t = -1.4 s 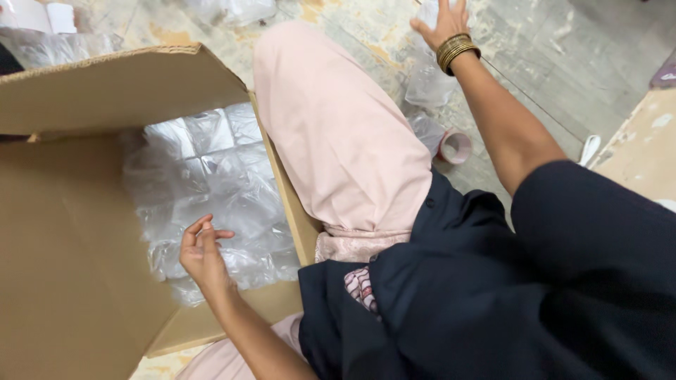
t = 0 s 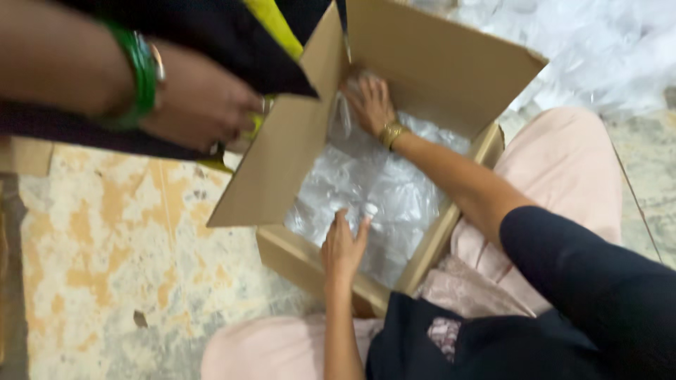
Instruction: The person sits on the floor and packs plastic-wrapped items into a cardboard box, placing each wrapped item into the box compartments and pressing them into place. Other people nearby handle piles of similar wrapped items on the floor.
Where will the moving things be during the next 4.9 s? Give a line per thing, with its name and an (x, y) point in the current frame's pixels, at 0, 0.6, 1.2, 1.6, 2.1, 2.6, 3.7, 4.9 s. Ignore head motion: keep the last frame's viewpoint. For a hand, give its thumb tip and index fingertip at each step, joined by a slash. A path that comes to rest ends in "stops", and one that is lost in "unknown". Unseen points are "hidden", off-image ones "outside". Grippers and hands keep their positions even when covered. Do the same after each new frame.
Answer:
clear plastic-wrapped item: (350, 103) (354, 131) (349, 127) (351, 126) (353, 118) stops
clear plastic-wrapped item: (359, 208) (359, 208) (359, 208) (359, 208) (359, 208) (351, 193) (356, 176) (352, 176)
left hand: (367, 217)/(344, 206) (361, 230)/(336, 223) (359, 229)/(335, 226) (351, 222)/(326, 218) (330, 211)/(323, 202) (333, 183)/(342, 176) (350, 185)/(329, 152) (352, 174)/(338, 154)
right hand: (349, 105)/(329, 71) (348, 124)/(340, 87) (337, 146)/(347, 103) (337, 153)/(345, 118) (390, 233)/(364, 179) (360, 209)/(360, 162) (379, 169)/(368, 155) (371, 200)/(364, 152)

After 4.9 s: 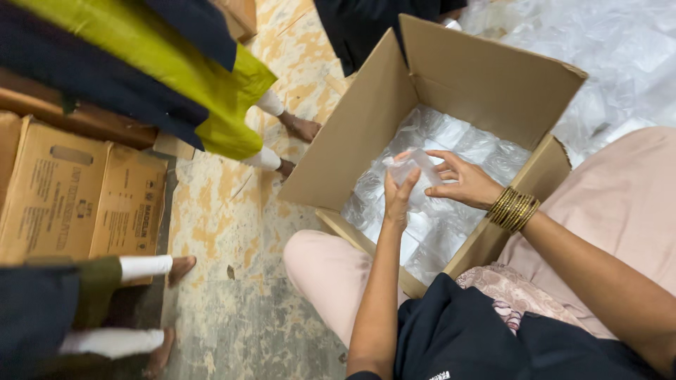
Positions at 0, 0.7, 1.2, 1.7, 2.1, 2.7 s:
clear plastic-wrapped item: (414, 172) (424, 169) (417, 171) (417, 173) (410, 177) (417, 190)
left hand: (413, 170)/(405, 153) (423, 172)/(413, 153) (414, 174)/(406, 157) (406, 171)/(410, 159) (390, 171)/(396, 165) (412, 186)/(407, 173)
right hand: (428, 194)/(429, 153) (431, 193)/(426, 150) (426, 190)/(422, 152) (419, 191)/(418, 152) (417, 200)/(414, 155) (424, 206)/(422, 167)

